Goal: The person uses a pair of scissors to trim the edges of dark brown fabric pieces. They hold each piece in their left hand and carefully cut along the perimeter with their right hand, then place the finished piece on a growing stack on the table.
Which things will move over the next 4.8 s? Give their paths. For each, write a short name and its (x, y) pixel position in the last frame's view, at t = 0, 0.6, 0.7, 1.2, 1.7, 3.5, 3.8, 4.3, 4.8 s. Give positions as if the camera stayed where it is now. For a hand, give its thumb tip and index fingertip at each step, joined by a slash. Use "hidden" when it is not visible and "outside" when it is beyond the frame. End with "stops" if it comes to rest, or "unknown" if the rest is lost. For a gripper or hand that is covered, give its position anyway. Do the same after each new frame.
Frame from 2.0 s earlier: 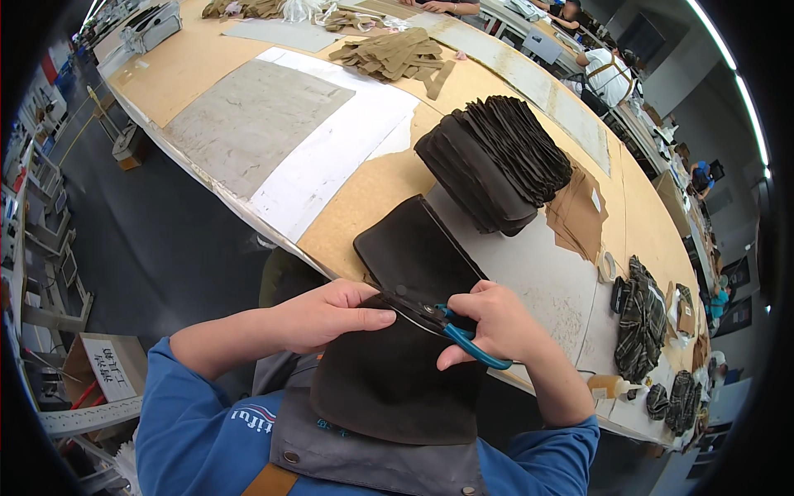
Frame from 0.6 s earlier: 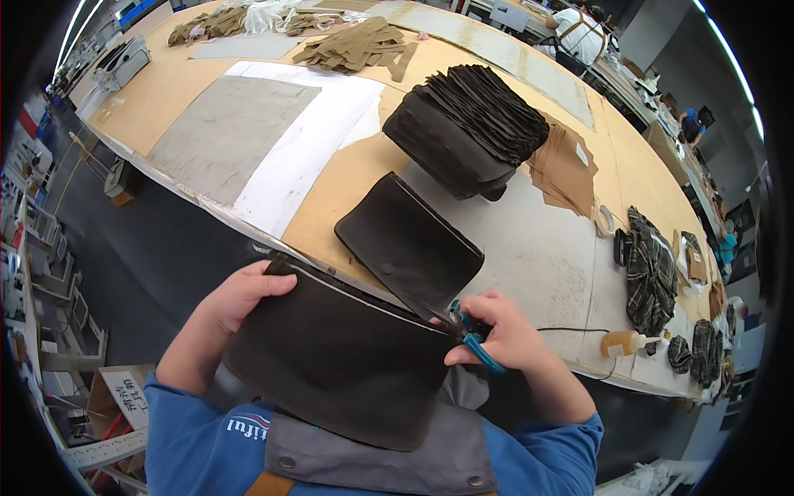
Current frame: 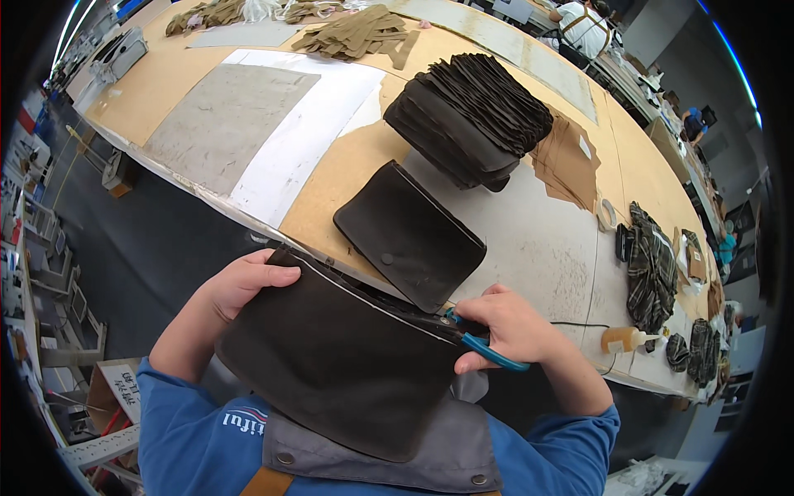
teal-handled scissors: (462, 330) (462, 328) (462, 325) (461, 328) (458, 327) (507, 299) (519, 307) (555, 299) (559, 301)
dark brown fabric piece: (337, 357) (339, 353) (339, 354) (339, 354) (340, 352) (277, 147) stops
left hand: (293, 271)/(315, 266) (294, 271)/(316, 266) (294, 271)/(315, 266) (294, 270)/(316, 267) (297, 272)/(317, 269) (395, 277)/(410, 234) (397, 360)/(428, 351) (408, 296)/(420, 277) (417, 279)/(421, 274)
right hand: (453, 378)/(472, 331) (452, 374)/(476, 334) (453, 370)/(474, 330) (450, 373)/(473, 333) (449, 373)/(475, 336) (494, 307)/(495, 321) (501, 312)/(500, 324) (553, 313)/(568, 307) (442, 295)/(451, 280)

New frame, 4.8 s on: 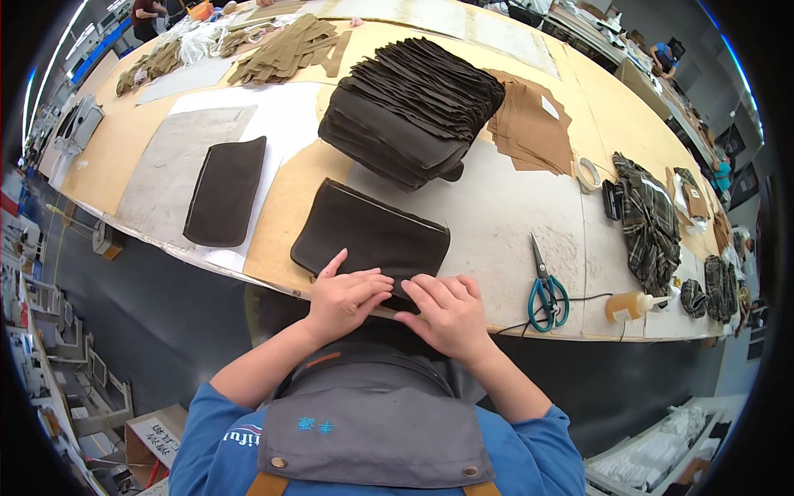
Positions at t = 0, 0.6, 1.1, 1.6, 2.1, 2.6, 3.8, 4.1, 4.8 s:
teal-handled scissors: (545, 284) (545, 284) (545, 284) (545, 284) (543, 284) (558, 287) (464, 387) (464, 385) (463, 379)
dark brown fabric piece: (371, 239) (399, 241) (354, 289) (327, 315) (320, 338) (319, 346) (326, 349) stops
left hand: (385, 295)/(387, 289) (401, 317)/(419, 310) (311, 354)/(353, 307) (295, 361)/(317, 325) (279, 365)/(299, 337) (269, 372)/(290, 344) (278, 371)/(295, 344) (276, 371)/(295, 344) (284, 376)/(300, 345)
right hand: (412, 308)/(416, 292) (428, 273)/(430, 268) (407, 360)/(401, 359) (413, 322)/(430, 289) (544, 298)/(554, 287) (550, 301)/(565, 296) (451, 417)/(471, 387) (452, 419)/(476, 387) (448, 412)/(477, 381)

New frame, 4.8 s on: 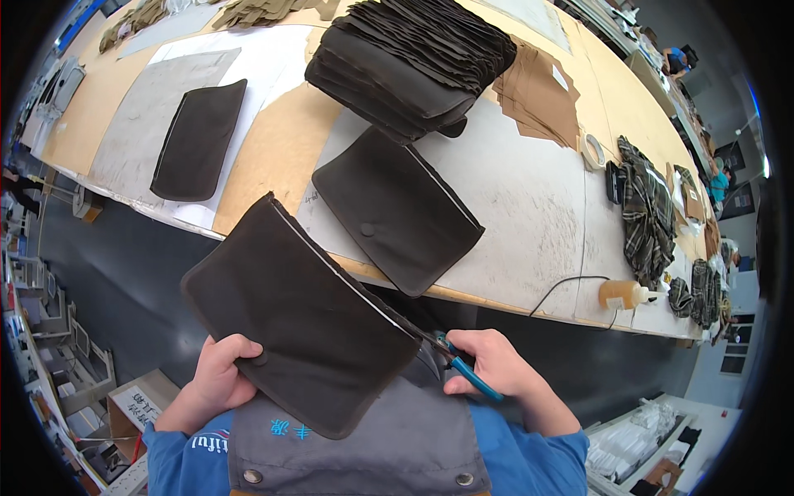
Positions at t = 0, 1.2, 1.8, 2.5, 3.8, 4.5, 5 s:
teal-handled scissors: (452, 357) (446, 344) (446, 344) (439, 337) (442, 326) (431, 327) (431, 326)
left hand: (253, 351)/(270, 314) (258, 350)/(275, 309) (261, 350)/(276, 307) (267, 352)/(283, 312) (267, 351)/(285, 311) stops
right hand: (434, 394)/(465, 359) (431, 387)/(467, 349) (432, 389)/(470, 354) (421, 377)/(456, 338) (425, 368)/(462, 338) (418, 369)/(460, 337) (421, 372)/(461, 337)

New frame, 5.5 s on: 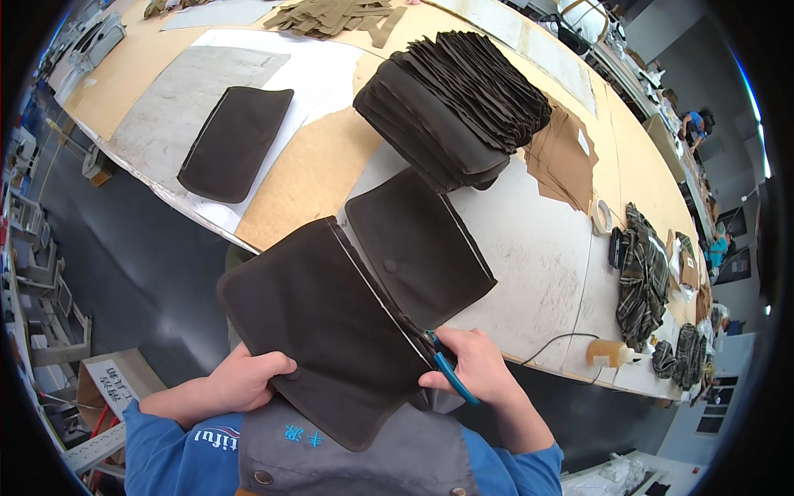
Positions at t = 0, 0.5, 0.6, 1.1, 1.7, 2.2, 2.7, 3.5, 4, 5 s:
teal-handled scissors: (433, 350) (430, 348) (431, 348) (431, 351) (433, 353) (423, 333) (424, 333) (425, 335) (415, 320) (408, 320)
left hand: (291, 363)/(309, 333) (292, 362)/(310, 336) (292, 362)/(311, 334) (292, 362)/(310, 332) (292, 361)/(311, 333) (299, 361)/(316, 341) (298, 360)/(317, 342) (298, 360)/(315, 341) (302, 360)/(322, 344) (294, 361)/(312, 350)
right hand: (411, 386)/(450, 358) (408, 382)/(443, 355) (409, 381)/(442, 355) (408, 381)/(451, 365) (410, 381)/(445, 365) (398, 362)/(439, 345) (397, 360)/(439, 349) (399, 362)/(443, 354) (388, 349)/(436, 334) (379, 345)/(430, 340)

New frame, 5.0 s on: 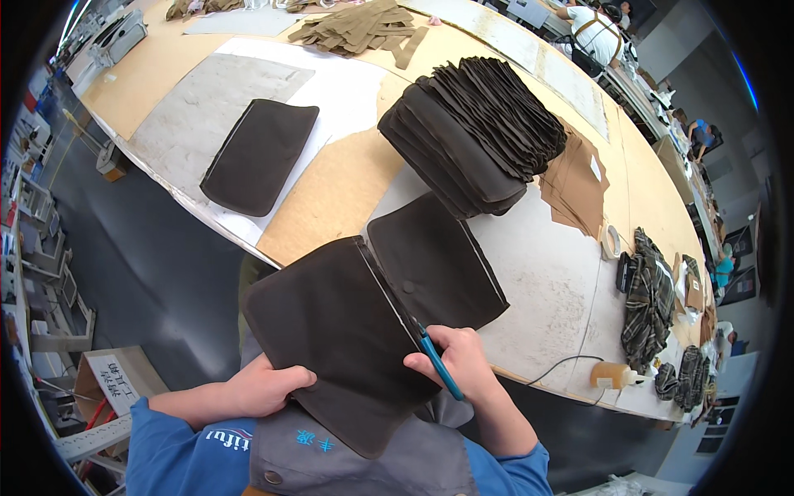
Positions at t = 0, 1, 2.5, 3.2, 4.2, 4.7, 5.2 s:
teal-handled scissors: (423, 339) (402, 316) (405, 308) (404, 304) (490, 310) (458, 367) (447, 388)
dark brown fabric piece: (341, 345) hidden (338, 348) (335, 347) (351, 395) (318, 415) (315, 421)
right hand: (396, 362)/(443, 358) (374, 342)/(422, 339) (378, 333)/(419, 326) (376, 326)/(419, 330) (442, 351)/(466, 339) (413, 397)/(440, 388) (416, 420)/(444, 391)

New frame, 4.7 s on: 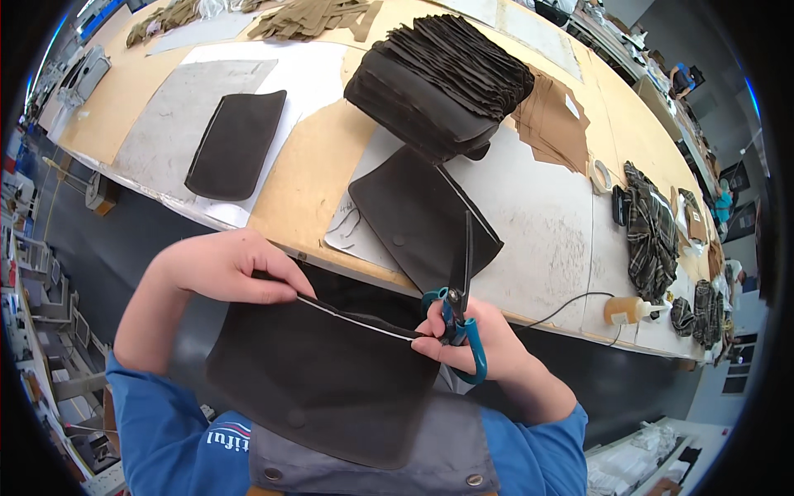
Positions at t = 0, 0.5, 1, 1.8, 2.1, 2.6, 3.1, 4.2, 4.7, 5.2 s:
teal-handled scissors: (458, 308) (451, 331) (451, 328) (456, 332) (456, 330) (457, 329) (456, 328) (445, 326) stops
left hand: (293, 302)/(309, 296) (306, 346)/(358, 337) (322, 342)/(363, 335) (323, 330)/(380, 326) (322, 328)/(378, 324) (325, 327)/(380, 323) (327, 327)/(382, 321) stops
right hand: (417, 346)/(443, 332) (425, 370)/(449, 336) (459, 374)/(456, 309) (463, 380)/(475, 320) (461, 375)/(473, 326) (464, 375)/(490, 324) (464, 374)/(496, 326) (452, 373)/(472, 315) (458, 376)/(486, 318) (455, 373)/(486, 320)

